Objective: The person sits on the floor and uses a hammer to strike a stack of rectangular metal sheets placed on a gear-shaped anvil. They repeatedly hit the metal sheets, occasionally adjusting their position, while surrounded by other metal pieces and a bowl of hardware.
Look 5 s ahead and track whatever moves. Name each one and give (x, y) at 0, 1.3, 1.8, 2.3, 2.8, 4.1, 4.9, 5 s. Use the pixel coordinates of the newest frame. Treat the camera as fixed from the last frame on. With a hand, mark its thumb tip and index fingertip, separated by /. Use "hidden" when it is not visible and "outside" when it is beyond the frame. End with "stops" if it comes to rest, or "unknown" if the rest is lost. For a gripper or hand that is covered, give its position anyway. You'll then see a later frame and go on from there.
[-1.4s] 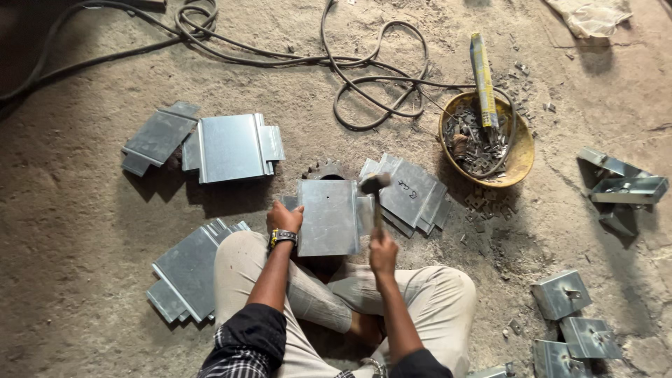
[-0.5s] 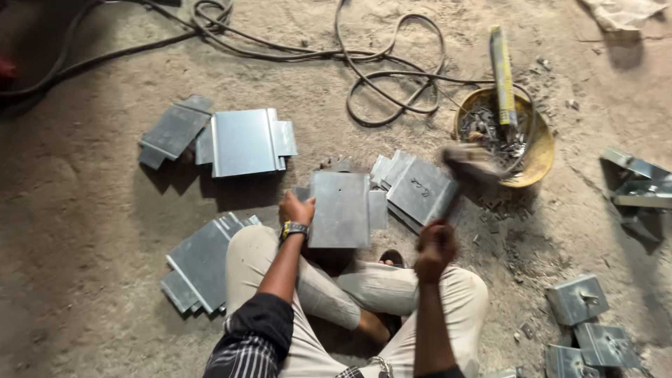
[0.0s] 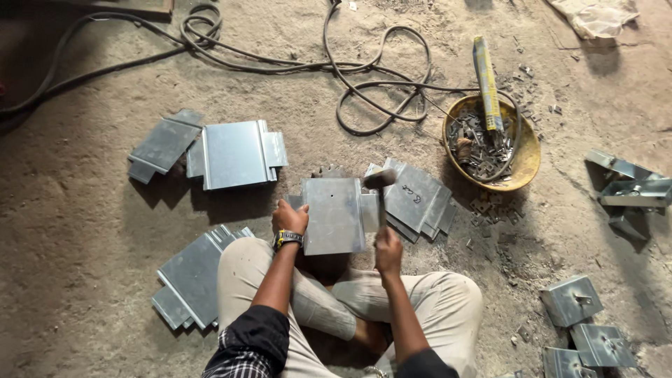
wooden-handled hammer: (381, 200) (378, 209) (528, 266) (454, 197) (377, 206) (369, 208) (400, 195) (448, 182)
tabbed metal sheet with small hole: (333, 216) (331, 214) (332, 209) (332, 205) (331, 202) (330, 193) stops
left hand: (307, 206)/(288, 206) (305, 204)/(286, 206) (305, 199)/(287, 200) (305, 195)/(287, 195) (304, 190)/(287, 193) (303, 182)/(287, 185) stops
right hand: (383, 227)/(375, 238) (386, 221)/(381, 231) (453, 253)/(444, 234) (430, 233)/(415, 237) (380, 231)/(372, 243) (374, 224)/(367, 233) (397, 225)/(388, 241) (429, 221)/(420, 231)

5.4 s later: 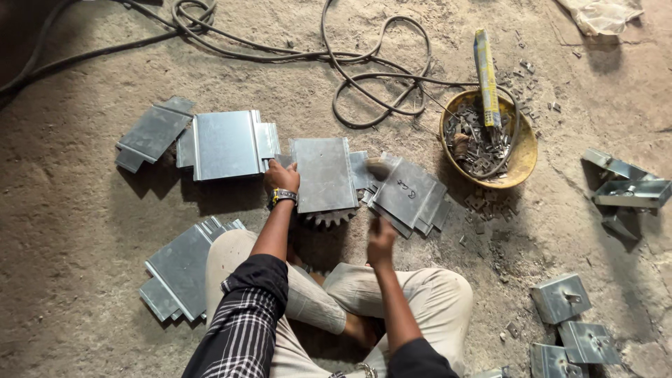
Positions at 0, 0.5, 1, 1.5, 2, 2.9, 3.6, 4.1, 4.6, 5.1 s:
wooden-handled hammer: (380, 193) (551, 240) (475, 188) (390, 190) (380, 195) (425, 186) (420, 194) (370, 210) (418, 234) (491, 251)
right hand: (374, 215)/(368, 224) (461, 239)/(448, 220) (439, 229)/(424, 221) (385, 218)/(379, 233) (363, 223)/(361, 221) (410, 225)/(402, 232) (414, 236)/(404, 242) (374, 239)/(365, 247) (393, 243)/(389, 249) (433, 268)/(422, 253)

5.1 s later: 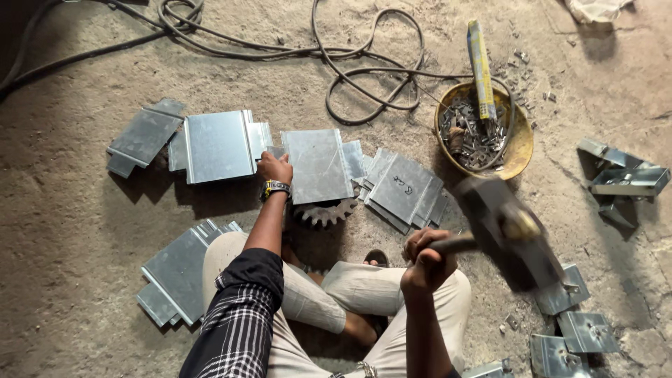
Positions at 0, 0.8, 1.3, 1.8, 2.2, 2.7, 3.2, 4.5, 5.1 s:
wooden-handled hammer: (485, 242) (375, 216) (372, 213) (361, 214) (366, 212) (366, 216) (388, 209) (358, 213) (363, 207)
tabbed metal sheet with small hole: (317, 166) (315, 168) (315, 170) (313, 171) (313, 170) (314, 171) (318, 181) (315, 192) (319, 198)
left hand: (287, 156)/(271, 159) (284, 157)/(269, 159) (284, 158)/(268, 160) (283, 158)/(269, 161) (283, 158)/(268, 160) (284, 160)/(269, 163) (288, 169)/(271, 167) (287, 181)/(271, 180) (289, 186)/(274, 185)
right hand: (428, 260)/(417, 246) (372, 238)/(368, 244) (370, 239)/(364, 243) (366, 240)/(367, 246) (368, 241)/(363, 251) (372, 248)/(367, 258) (392, 242)/(381, 250) (367, 238)/(364, 241) (372, 237)/(365, 242)

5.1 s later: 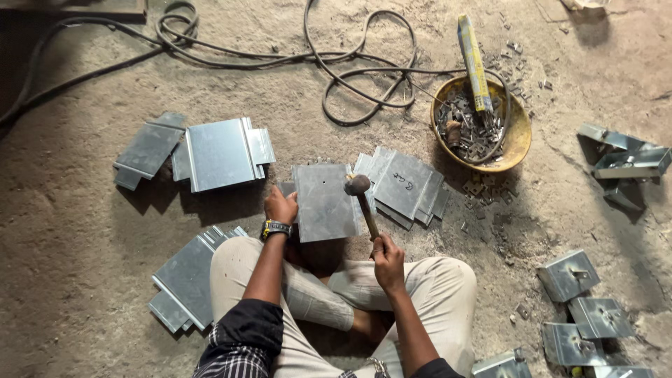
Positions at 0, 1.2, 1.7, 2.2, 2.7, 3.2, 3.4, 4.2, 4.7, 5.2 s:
wooden-handled hammer: (366, 210) (385, 198) (387, 197) (392, 196) (375, 194) (370, 200) (368, 193) (368, 202) stops
tabbed metal sheet with small hole: (324, 203) (326, 216) (326, 218) (325, 219) (324, 220) (323, 225) (321, 225) (323, 220) (302, 211) (300, 210)
left hand: (294, 192)/(279, 193) (294, 207)/(279, 205) (295, 209)/(276, 204) (294, 211)/(278, 209) (292, 211)/(275, 208) (291, 215)/(273, 211) (289, 213)/(273, 212) (290, 210)/(274, 208) (270, 198)/(257, 197) (268, 194)/(253, 193)
right hand: (377, 239)/(370, 244) (380, 233)/(379, 223) (384, 235)/(384, 221) (387, 232)/(387, 221) (376, 227)/(371, 217) (373, 230)/(370, 216) (373, 226)/(370, 217) (375, 234)/(370, 225) (373, 238)/(382, 227) (369, 233)/(369, 223)

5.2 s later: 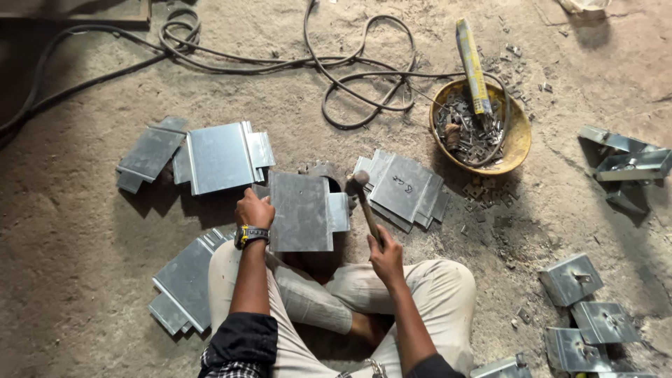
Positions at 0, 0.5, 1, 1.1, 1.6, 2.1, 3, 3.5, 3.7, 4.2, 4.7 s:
tabbed metal sheet with small hole: (300, 212) (302, 211) (300, 206) (302, 204) (301, 205) (299, 200) (298, 198) (295, 189) stops
left hand: (268, 196)/(254, 196) (269, 196)/(256, 196) (267, 192)/(256, 193) (268, 189)/(255, 189) (267, 188)/(255, 188) (266, 187)/(253, 185) (264, 181)/(250, 181) (261, 177)/(247, 177) stops

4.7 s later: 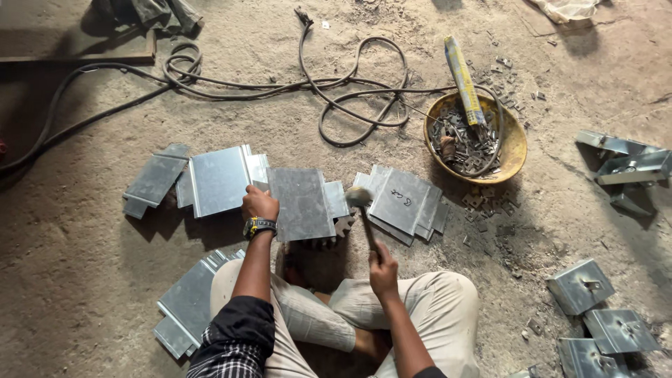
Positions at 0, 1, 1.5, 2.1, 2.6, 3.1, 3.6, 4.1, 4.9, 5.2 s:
wooden-handled hammer: (365, 222) (363, 225) (367, 221) (368, 222) (367, 220) (387, 235) (398, 249) (400, 248) (388, 222) (363, 224)
tabbed metal sheet with small hole: (300, 204) (302, 202) (300, 199) (301, 209) (302, 217) (312, 212) (327, 203) (326, 215) (323, 221) (324, 225)
left hand: (268, 192)/(255, 193) (268, 190)/(255, 190) (268, 189)/(255, 191) (269, 195)/(255, 194) (270, 204)/(257, 204) (276, 207)/(270, 199) (297, 237)/(296, 226) (303, 250)/(307, 239) (303, 240)/(267, 214) (297, 234)/(271, 218)
right hand: (372, 249)/(370, 235) (374, 254)/(370, 245) (373, 258)/(369, 247) (378, 253)/(373, 245) (376, 250)/(374, 240) (390, 251)/(389, 252) (393, 250)/(390, 258) (394, 253)/(392, 257) (389, 251)/(385, 243) (364, 256)/(367, 242)

